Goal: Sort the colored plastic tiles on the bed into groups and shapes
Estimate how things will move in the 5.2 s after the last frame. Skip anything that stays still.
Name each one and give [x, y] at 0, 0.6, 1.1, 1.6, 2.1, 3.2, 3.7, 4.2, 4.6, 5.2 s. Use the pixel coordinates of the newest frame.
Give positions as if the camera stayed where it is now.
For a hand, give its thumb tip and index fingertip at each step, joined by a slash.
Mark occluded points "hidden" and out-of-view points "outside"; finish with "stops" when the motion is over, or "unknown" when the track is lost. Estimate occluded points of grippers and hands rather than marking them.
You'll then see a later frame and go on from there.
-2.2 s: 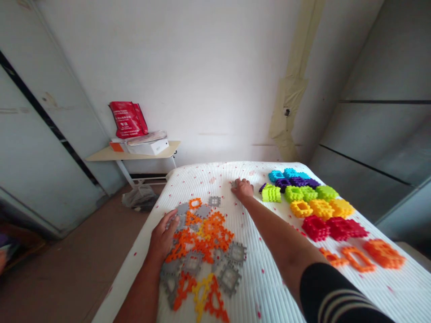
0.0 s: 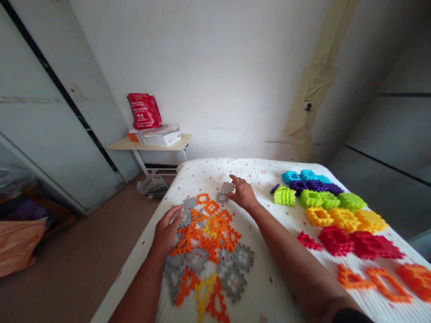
solid gray square tile: [228, 188] [241, 184] [242, 184] [241, 185] [243, 185] hidden hidden hidden hidden hidden
solid gray square tile: [190, 203] [190, 203] [190, 203] [190, 203] [189, 204] [243, 184] stops
right hand: [230, 194]/[229, 177] [247, 190]/[238, 175] [245, 192]/[238, 178] [240, 192]/[235, 176] [196, 208]/[189, 198] [247, 190]/[243, 179] [249, 191]/[242, 179] [244, 192]/[241, 178] stops

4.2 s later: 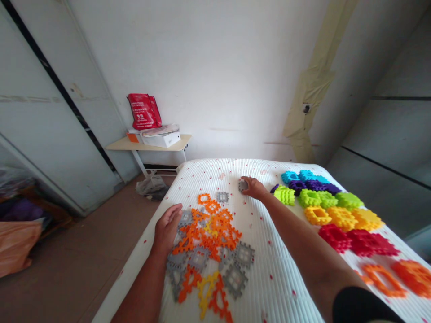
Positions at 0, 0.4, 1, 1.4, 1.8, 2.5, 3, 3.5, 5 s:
gray square frame tile: [222, 196] [222, 196] [222, 196] [222, 196] [223, 197] [241, 201] [241, 200] [242, 200] hidden
gray square frame tile: [185, 216] [185, 216] [185, 216] [185, 216] [185, 217] [183, 219] [182, 218] [182, 217] [244, 198]
left hand: [182, 210]/[181, 206] [182, 210]/[181, 206] [181, 211]/[182, 206] [184, 219]/[186, 208] [181, 219]/[184, 207] [178, 216]/[176, 207] [177, 215]/[174, 208] [176, 214]/[174, 207] [167, 213]/[164, 210]
right hand: [244, 192]/[241, 178] [243, 191]/[241, 178] [242, 191]/[240, 178] [231, 197]/[228, 189] [225, 202]/[223, 201] [243, 200]/[245, 192] [242, 204]/[246, 200] [241, 202]/[243, 196] [247, 205]/[244, 196]

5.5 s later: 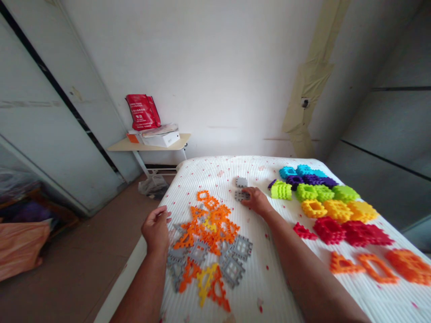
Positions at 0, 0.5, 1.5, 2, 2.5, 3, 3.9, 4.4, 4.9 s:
gray triangle tile: hidden hidden hidden [201, 214] [206, 209] [240, 209] [241, 212] stops
gray square frame tile: [242, 248] [242, 248] [242, 248] [242, 248] [242, 248] [242, 248] [242, 246] [242, 246] [248, 235]
gray square frame tile: [232, 271] [232, 271] [232, 271] [232, 271] [232, 271] [232, 271] [232, 271] [245, 263] [252, 262]
left hand: [167, 211]/[165, 208] [167, 212]/[167, 208] [188, 218]/[192, 208] stops
right hand: [245, 201]/[242, 192] [244, 202]/[242, 192] [207, 218]/[199, 216] [204, 210]/[196, 209] [211, 204]/[204, 201] [249, 211]/[244, 211] [245, 252]/[240, 236] [249, 255]/[243, 249] [255, 228]/[252, 228]

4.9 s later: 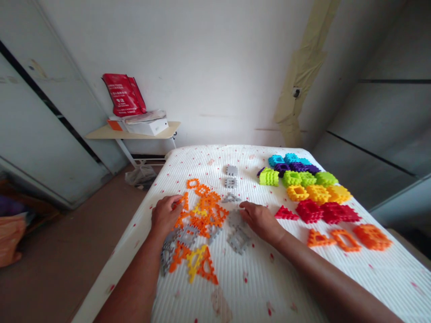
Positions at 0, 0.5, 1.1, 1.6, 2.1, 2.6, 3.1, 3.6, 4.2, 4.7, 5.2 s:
gray square frame tile: [236, 219] [237, 220] [233, 186] [232, 180] [231, 181] [231, 181] [230, 182] hidden hidden hidden hidden
gray square frame tile: [239, 240] [239, 240] [239, 240] [239, 240] [239, 240] [239, 240] [239, 241] [232, 178] stops
right hand: [243, 211]/[240, 212] [243, 227]/[235, 215] [239, 196]/[234, 180] [235, 185]/[231, 171] [235, 186]/[230, 172] [231, 197]/[225, 188] [242, 252]/[238, 235] [237, 185]/[230, 170] [234, 185]/[228, 171] stops

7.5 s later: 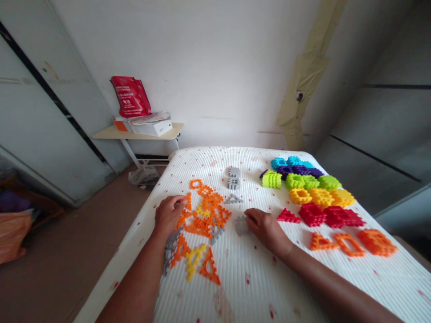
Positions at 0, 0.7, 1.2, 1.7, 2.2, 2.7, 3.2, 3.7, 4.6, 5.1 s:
gray square frame tile: [243, 225] [248, 216] [236, 179] [235, 180] stops
solid gray square tile: [173, 241] [173, 241] [173, 241] [173, 241] [173, 241] [173, 241] [173, 241] [170, 242] [203, 208] [219, 212]
left hand: [183, 202]/[184, 199] [182, 202]/[184, 198] [183, 202]/[185, 198] [183, 202]/[185, 198] [182, 203]/[184, 198] [182, 202]/[185, 198] [166, 195]/[174, 192] [162, 195]/[168, 191] [172, 196]/[178, 193] [172, 195]/[178, 194]
right hand: [250, 219]/[244, 218] [248, 221]/[240, 209] [236, 185]/[232, 175] [236, 185]/[232, 176] [236, 185]/[231, 176] [236, 180]/[233, 172] [222, 213]/[218, 217] [182, 238]/[181, 239] [209, 205]/[206, 207] [226, 203]/[220, 197]

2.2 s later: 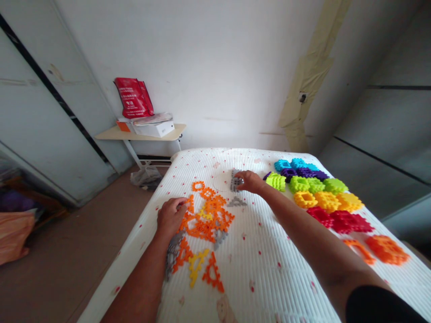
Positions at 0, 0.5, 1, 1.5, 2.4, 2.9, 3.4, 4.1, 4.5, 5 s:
solid gray square tile: [175, 244] [175, 244] [175, 244] [173, 246] [206, 211] [222, 215] [221, 213] [239, 168] [237, 171] [237, 171]
left hand: [184, 205]/[187, 200] [185, 204]/[187, 200] [168, 197]/[176, 194] [164, 197]/[170, 193] [175, 198]/[181, 196] stops
right hand: [239, 187]/[234, 178] [239, 182]/[236, 174] [226, 216]/[221, 221] [184, 243]/[184, 243] [212, 208]/[208, 210] [229, 206]/[223, 200] [222, 221]/[218, 209] [241, 173]/[238, 165] [240, 176]/[236, 169] [240, 176]/[236, 169]

